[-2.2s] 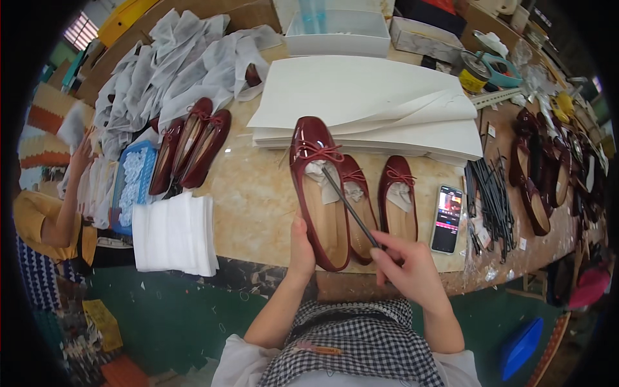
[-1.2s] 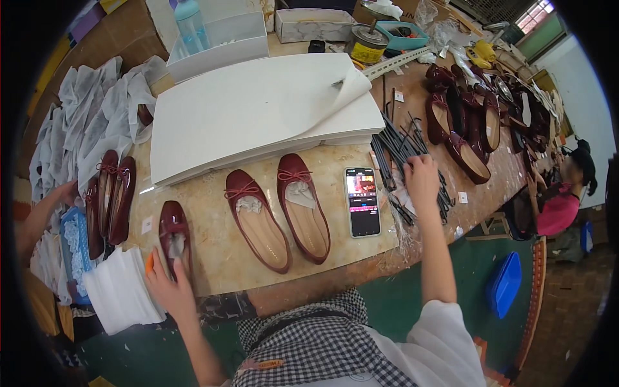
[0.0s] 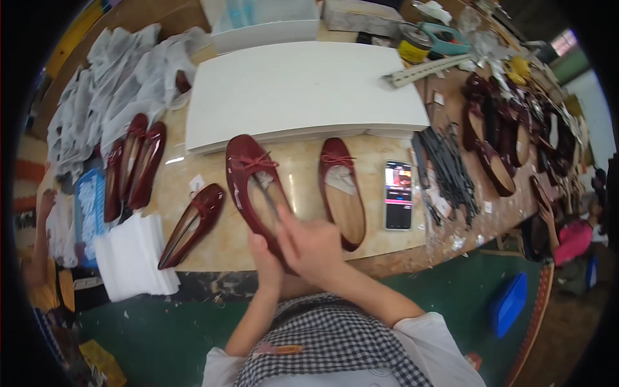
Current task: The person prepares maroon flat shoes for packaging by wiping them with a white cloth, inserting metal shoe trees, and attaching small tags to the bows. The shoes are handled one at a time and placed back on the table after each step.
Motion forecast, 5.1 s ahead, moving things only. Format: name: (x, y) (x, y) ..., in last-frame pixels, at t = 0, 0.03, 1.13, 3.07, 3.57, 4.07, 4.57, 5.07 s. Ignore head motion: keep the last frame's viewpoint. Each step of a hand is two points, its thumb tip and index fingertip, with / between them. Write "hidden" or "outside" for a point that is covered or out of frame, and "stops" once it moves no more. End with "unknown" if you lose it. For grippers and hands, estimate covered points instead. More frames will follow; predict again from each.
maroon flat shoe: (259, 198) (264, 199) (246, 215) stops
maroon flat shoe: (342, 193) (342, 193) (342, 193) hidden (284, 233) (320, 208) (315, 209) (286, 200)
smartphone: (398, 195) (398, 195) (394, 196) (303, 11) (292, 5) stops
black shoe tree rod: (268, 200) (271, 202) (245, 223) stops
left hand: (261, 232)/(264, 211) (264, 230)/(268, 211) (325, 198)/(306, 175) (303, 272)/(295, 259) (274, 239)/(280, 237) (295, 220)/(324, 219) (288, 218)/(310, 213) (265, 221)/(275, 199)
right hand: (286, 225)/(280, 205) (290, 227)/(283, 209) (410, 246)/(407, 232) (281, 17)/outside (358, 21)/(357, 6) (453, 206)/(453, 201) (463, 178)/(465, 180) (324, 232)/(312, 216)

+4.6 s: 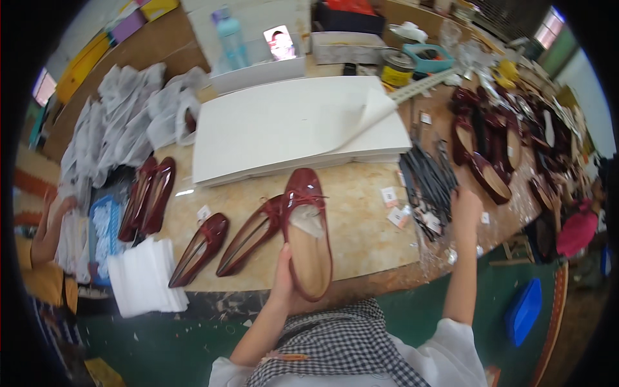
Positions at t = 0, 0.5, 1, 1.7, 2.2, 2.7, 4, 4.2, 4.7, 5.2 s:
maroon flat shoe: (251, 235) (251, 235) (251, 235) (226, 255) hidden hidden hidden (140, 194) stops
maroon flat shoe: (308, 233) (281, 226) (302, 243) (247, 281) (147, 202) hidden (159, 196) stops
maroon flat shoe: hidden hidden hidden hidden (460, 136) (460, 136) (384, 175) (259, 229) (244, 253) (244, 253)
maroon flat shoe: (488, 178) (488, 178) (488, 178) (488, 178) (488, 178) (476, 165) (462, 193) (320, 243) (274, 235) (274, 235)
maroon flat shoe: hidden hidden hidden hidden (508, 143) (508, 143) (474, 195) (362, 221) (316, 230) (310, 214)
black shoe tree rod: (192, 257) (192, 257) (192, 257) (182, 269) hidden hidden hidden hidden hidden hidden
black shoe tree rod: (246, 242) (246, 242) (246, 242) (224, 258) hidden hidden hidden hidden hidden hidden
black shoe tree rod: hidden (302, 226) (310, 240) (240, 286) hidden hidden hidden hidden hidden hidden
white tissue paper: hidden hidden hidden hidden hidden hidden hidden (301, 121) (277, 124) (325, 267)
left hand: (283, 242)/(305, 238) (262, 245)/(273, 227) (304, 258)/(299, 242) (234, 277)/(230, 264) (124, 194)/(119, 190) (327, 141)/(338, 121) (401, 266)/(414, 253) (308, 287)/(314, 271) (268, 129)/(260, 108) (332, 284)/(336, 273)
right hand: (452, 191)/(455, 193) (313, 252)/(303, 239) (312, 256)/(309, 241) (350, 247)/(344, 236) (445, 227)/(443, 218) (463, 169)/(465, 155) (454, 246)/(461, 248) (366, 270)/(372, 268) (348, 277)/(345, 255) (341, 260)/(328, 250)

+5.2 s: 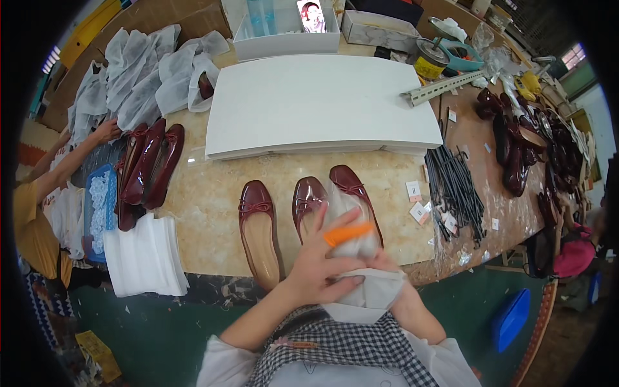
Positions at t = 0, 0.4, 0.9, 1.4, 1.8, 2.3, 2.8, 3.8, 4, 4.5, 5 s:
maroon flat shoe: (310, 213) (310, 213) (310, 213) (310, 213) (310, 213) (310, 213) (308, 229) stops
maroon flat shoe: (356, 198) (356, 198) (351, 216) (353, 194) stops
white tissue paper: (360, 266) (394, 205) (349, 207) (345, 187) stops
white tissue paper: (319, 101) (319, 101) (319, 101) (307, 99) (348, 221) (334, 230) (313, 223) (301, 220) stops
white tissue paper: hidden hidden hidden hidden (310, 101) (310, 101) (310, 101) (299, 104) (369, 226) (260, 237) (250, 225)
left hand: (357, 280)/(363, 269) (365, 226)/(361, 213) (386, 272)/(370, 252) (300, 113)/(288, 95) (358, 263)/(357, 253) (339, 265)/(330, 253) (356, 285)/(345, 274) (328, 122)/(322, 122) (365, 283)/(366, 270) (247, 244)/(249, 223) (305, 275)/(296, 273)
right hand: (364, 254)/(350, 241) (380, 226)/(387, 196) (352, 209)/(354, 180) (375, 225)/(375, 202) (367, 242)/(354, 230) (343, 230)/(331, 207) (314, 211)/(313, 185) (385, 221)/(390, 187) (387, 221)/(364, 203) (281, 236)/(266, 214) (257, 230)/(252, 204)

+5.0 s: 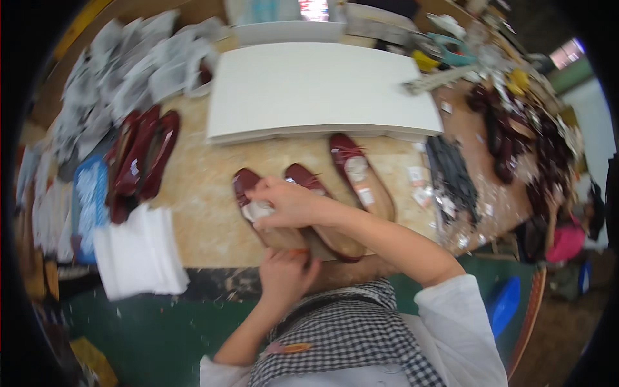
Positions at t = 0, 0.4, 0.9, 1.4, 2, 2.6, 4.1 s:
maroon flat shoe: (268, 217) (273, 216) (273, 216) (273, 216) (273, 216) (273, 216) (239, 230)
black shoe tree rod: hidden hidden hidden hidden hidden (377, 158) (245, 239)
white tissue paper: (257, 210) (267, 198) (267, 198) (267, 198) (267, 198) (267, 198) hidden
left hand: (314, 261)/(305, 259) (274, 249)/(270, 240) (246, 283)/(237, 282) (288, 381)/(280, 380) (311, 385)/(310, 386) (245, 231)/(237, 235) (235, 232)/(229, 220)
right hand: (262, 216)/(257, 188) (323, 175)/(316, 151) (448, 159)/(450, 153) (468, 160)/(468, 157) (459, 180)/(459, 174) (389, 193)/(391, 179) (399, 184)/(395, 175)

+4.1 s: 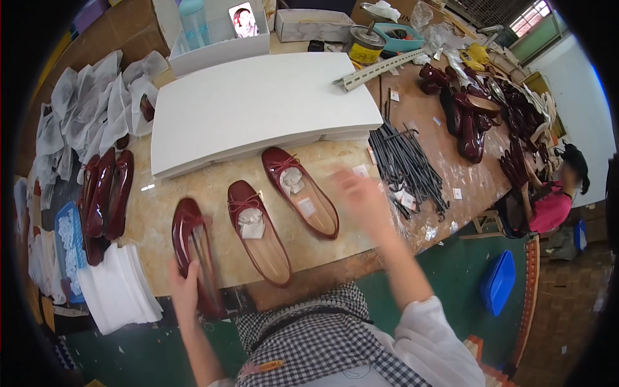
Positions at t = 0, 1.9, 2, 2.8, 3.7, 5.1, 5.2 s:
maroon flat shoe: (196, 255) (175, 260) (175, 260) (175, 260) (175, 260) hidden hidden
maroon flat shoe: (259, 233) (236, 229) (238, 230) (211, 244) (211, 244) hidden hidden
maroon flat shoe: (300, 193) (300, 193) (300, 193) (299, 224) (241, 219) hidden hidden
black shoe tree rod: (200, 263) (168, 271) (168, 271) (168, 271) (168, 271) hidden hidden
black shoe tree rod: hidden (239, 226) (242, 229) (213, 250) (213, 250) hidden hidden
white tissue paper: (291, 180) (291, 180) (291, 180) (293, 202) (233, 207) hidden hidden
white tissue paper: (251, 223) (231, 213) (235, 212) (217, 219) (217, 219) hidden hidden
left hand: (193, 258)/(188, 247) (225, 246)/(231, 233) (229, 245)/(230, 231) (281, 230)/(303, 225) (237, 235)/(237, 211) unknown
right hand: (342, 189)/(336, 181) (251, 258)/(247, 241) (262, 256)/(256, 237) (395, 165)/(401, 169) (280, 243)/(268, 229) (460, 171)/(463, 162) (468, 155)/(478, 149)

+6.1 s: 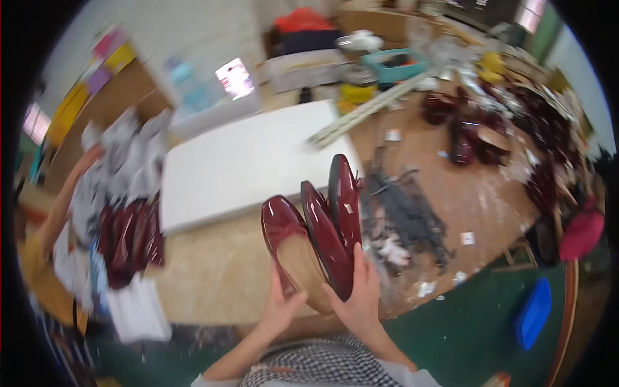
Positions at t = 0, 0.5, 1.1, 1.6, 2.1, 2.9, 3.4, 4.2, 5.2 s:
maroon flat shoe: (293, 252) (231, 284) (224, 281) stops
maroon flat shoe: (325, 237) (251, 273) stops
maroon flat shoe: (345, 208) (318, 258) (289, 281) stops
small white and orange tag: hidden (346, 232) (346, 232) (346, 232) (346, 232) (318, 237) (298, 272) hidden (306, 267)
left hand: (303, 294)/(273, 253) (228, 304)/(205, 284) outside/(270, 381) (350, 283)/(351, 278) (372, 259)/(376, 247) (313, 238)/(317, 232) (305, 274)/(308, 262) (280, 276)/(279, 269) (255, 243)/(261, 252)
right hand: (332, 283)/(367, 243) (314, 300)/(312, 286) (350, 282)/(347, 271) (378, 254)/(381, 252) (421, 246)/(420, 239) (403, 266)/(400, 263) (321, 273)/(323, 269) (299, 277)/(293, 269) (292, 256)/(287, 256)

